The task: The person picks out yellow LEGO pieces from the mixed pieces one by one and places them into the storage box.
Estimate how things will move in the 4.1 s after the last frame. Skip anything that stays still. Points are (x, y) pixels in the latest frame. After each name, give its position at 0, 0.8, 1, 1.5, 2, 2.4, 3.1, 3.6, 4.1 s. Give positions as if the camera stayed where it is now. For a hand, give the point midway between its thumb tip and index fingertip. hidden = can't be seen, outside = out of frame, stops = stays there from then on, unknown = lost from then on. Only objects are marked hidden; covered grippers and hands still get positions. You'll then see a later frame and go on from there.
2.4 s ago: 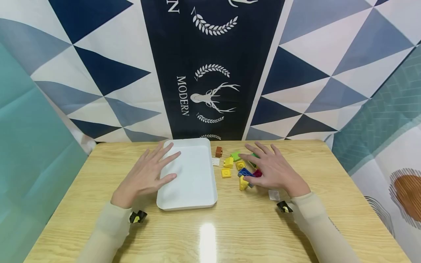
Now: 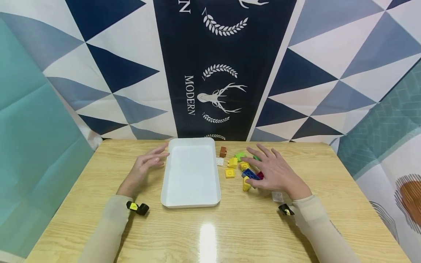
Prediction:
left hand: (170, 156) (174, 160) (173, 161) (175, 161) (175, 166) stops

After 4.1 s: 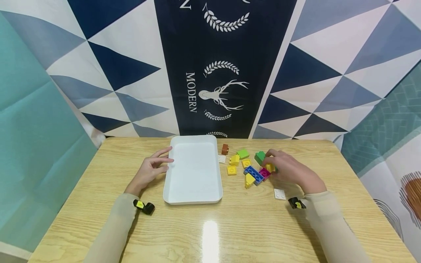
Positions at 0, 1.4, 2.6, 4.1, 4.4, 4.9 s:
yellow LEGO brick: (270, 168) (270, 169) (272, 167) (274, 157) stops
right hand: (273, 174) (273, 174) (274, 172) (277, 161) stops

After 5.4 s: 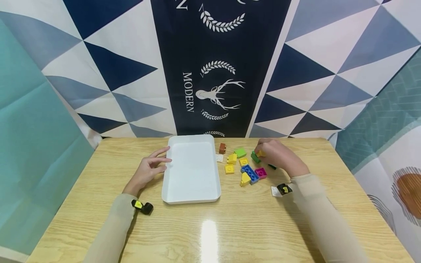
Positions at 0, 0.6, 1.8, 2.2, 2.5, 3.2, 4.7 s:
yellow LEGO brick: (261, 154) (253, 154) (226, 157) (219, 158) (214, 159) (196, 164) (196, 169)
right hand: (264, 158) (255, 157) (231, 160) (224, 161) (219, 162) (201, 167) (204, 173)

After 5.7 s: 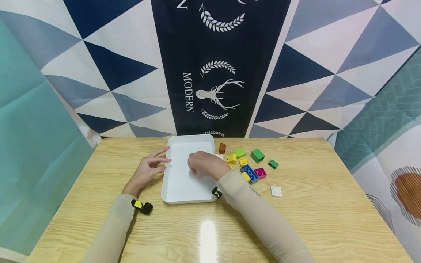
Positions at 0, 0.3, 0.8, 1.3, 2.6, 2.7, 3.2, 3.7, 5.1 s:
right hand: (204, 173) (204, 173) (201, 175) (196, 172) (207, 162) (208, 161) (217, 158) (229, 155) (233, 161)

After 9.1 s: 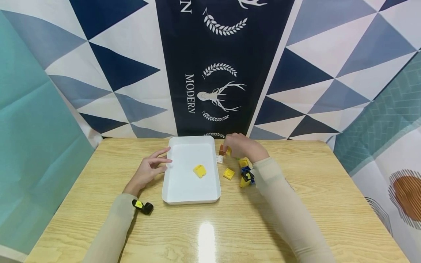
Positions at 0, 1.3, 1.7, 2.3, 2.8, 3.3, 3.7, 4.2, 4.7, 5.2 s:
yellow sloped LEGO brick: (228, 152) (215, 150) (208, 151) (204, 151) (201, 149) (200, 146) (199, 146) (198, 149) (199, 153) (200, 155)
right hand: (235, 154) (222, 154) (214, 155) (210, 155) (208, 153) (207, 150) (205, 150) (205, 152) (206, 156) (207, 159)

